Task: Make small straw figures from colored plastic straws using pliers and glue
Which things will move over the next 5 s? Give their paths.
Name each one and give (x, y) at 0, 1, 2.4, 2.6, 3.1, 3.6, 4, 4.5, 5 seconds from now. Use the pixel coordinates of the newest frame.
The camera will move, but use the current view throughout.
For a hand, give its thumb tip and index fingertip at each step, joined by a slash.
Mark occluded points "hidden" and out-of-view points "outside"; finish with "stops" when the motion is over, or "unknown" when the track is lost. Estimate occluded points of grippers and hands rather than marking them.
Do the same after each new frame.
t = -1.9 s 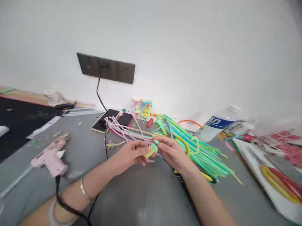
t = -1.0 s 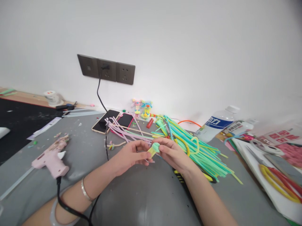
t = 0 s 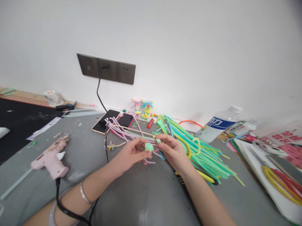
yellow and green straw figure: (149, 149) (152, 152) (153, 157) (153, 155) (153, 155) (153, 155) (151, 152) (145, 149) (137, 148)
small green coiled disc: (158, 141) (156, 147) (156, 148) (156, 147) (156, 146) (156, 147) (154, 146) (155, 142) (150, 148)
left hand: (154, 152)/(150, 148) (154, 156)/(148, 156) (155, 160)/(145, 156) (155, 159)/(147, 155) (155, 158)/(147, 155) (155, 159)/(147, 155) (155, 155)/(146, 152) (151, 151)/(151, 142) (151, 147)/(149, 150)
right hand: (158, 143)/(156, 139) (158, 150)/(153, 145) (159, 147)/(150, 146) (159, 147)/(150, 145) (160, 143)/(150, 146) (159, 145)/(152, 145) (157, 146)/(154, 144) (154, 145)/(155, 139) (150, 150)/(149, 143)

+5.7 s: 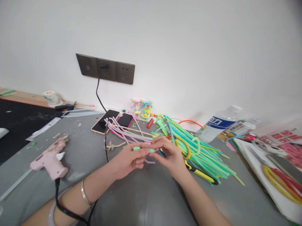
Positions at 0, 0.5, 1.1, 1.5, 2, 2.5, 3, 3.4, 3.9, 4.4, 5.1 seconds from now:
yellow and green straw figure: (136, 149) (137, 152) (137, 150) (136, 150) (136, 151) (135, 150) (144, 148) (141, 147) (137, 149) (137, 149) (137, 152)
small green coiled disc: (152, 151) (153, 157) (152, 152) (151, 155) (151, 156) (153, 151) (154, 142) (152, 144) (149, 149) stops
left hand: (153, 150)/(153, 151) (153, 154)/(147, 159) (153, 152)/(147, 155) (152, 153)/(145, 157) (152, 154)/(144, 159) (151, 147)/(147, 154) (151, 153)/(151, 141) (149, 151)/(150, 142) (145, 150)/(148, 150) (145, 150)/(146, 151) (145, 151)/(147, 153)
right hand: (150, 153)/(150, 149) (149, 160)/(154, 157) (151, 155)/(151, 151) (150, 157)/(153, 157) (149, 159)/(154, 160) (152, 155)/(154, 150) (154, 143)/(153, 142) (152, 146)/(152, 144) (150, 153)/(148, 150) stops

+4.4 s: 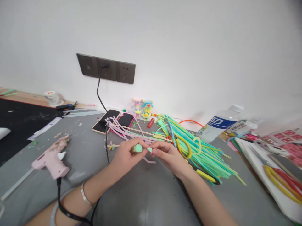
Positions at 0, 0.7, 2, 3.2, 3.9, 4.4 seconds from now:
yellow and green straw figure: (137, 149) (138, 151) (146, 152) (152, 161) stops
small green coiled disc: (150, 149) (150, 150) (157, 142) (156, 151) stops
left hand: (146, 149)/(146, 151) (146, 151)/(148, 153) (153, 147)/(156, 154) (156, 157)/(161, 164) (157, 159)/(163, 165) (156, 157)/(164, 162)
right hand: (151, 151)/(150, 151) (151, 151)/(150, 151) (157, 143)/(155, 142) (159, 153)/(155, 147) (159, 152)/(156, 152) (163, 147)/(158, 151)

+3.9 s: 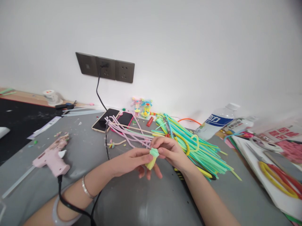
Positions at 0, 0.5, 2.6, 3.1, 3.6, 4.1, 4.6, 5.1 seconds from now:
yellow and green straw figure: (152, 160) (152, 159) (136, 139) (139, 139) (142, 139) stops
small green coiled disc: (155, 150) (155, 150) (147, 168) stops
pink hot glue gun: (52, 156) (52, 156) (46, 154) (164, 138) (178, 161) (171, 164) stops
left hand: (156, 156)/(162, 162) (155, 154)/(163, 159) (145, 141)/(145, 144) unknown
right hand: (158, 149)/(155, 149) (161, 144)/(157, 148) (48, 173)/(62, 147) (159, 147)/(147, 142) (174, 163)/(162, 156) (167, 167)/(159, 166) stops

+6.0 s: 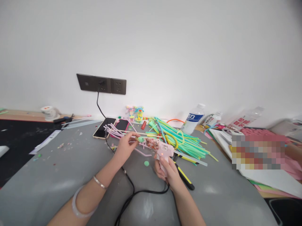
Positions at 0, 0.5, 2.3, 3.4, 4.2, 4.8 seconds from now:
yellow and green straw figure: (140, 139) (140, 139) (144, 140) (143, 138) (144, 141) (146, 144)
small green coiled disc: (146, 163) (146, 163) (146, 163) (146, 163) (152, 133) (150, 141)
pink hot glue gun: (164, 151) (163, 153) (97, 126) (70, 158) stops
left hand: (140, 141)/(139, 139) (140, 141)/(139, 139) (144, 144)/(142, 140) (144, 143)/(143, 140) (144, 143)/(143, 140) (144, 145)/(146, 142)
right hand: (161, 157)/(154, 159) (160, 159)/(153, 160) (89, 139)/(106, 119) (149, 166)/(146, 162) (152, 133)/(153, 133) (151, 141)/(151, 142)

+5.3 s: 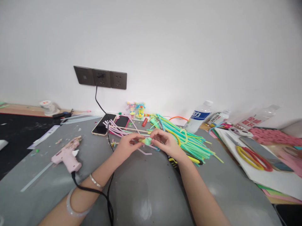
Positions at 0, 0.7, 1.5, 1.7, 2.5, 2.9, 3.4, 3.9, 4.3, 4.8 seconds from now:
yellow and green straw figure: (146, 142) (146, 140) (146, 139) (146, 139) (146, 140) (146, 140) (144, 137) (143, 136) (144, 138) (144, 138)
small green coiled disc: (150, 139) (149, 138) (149, 137) (149, 137) (148, 138) (148, 138) (145, 134) (145, 134) (146, 137) (146, 137)
right hand: (150, 140)/(151, 140) (150, 139)/(150, 137) (151, 137)/(150, 136) (151, 138)/(151, 138) (150, 138)/(150, 138) (150, 138)/(150, 138) (155, 131)/(152, 130) (150, 133)/(148, 131) (148, 137)/(147, 135) (148, 137)/(148, 136)

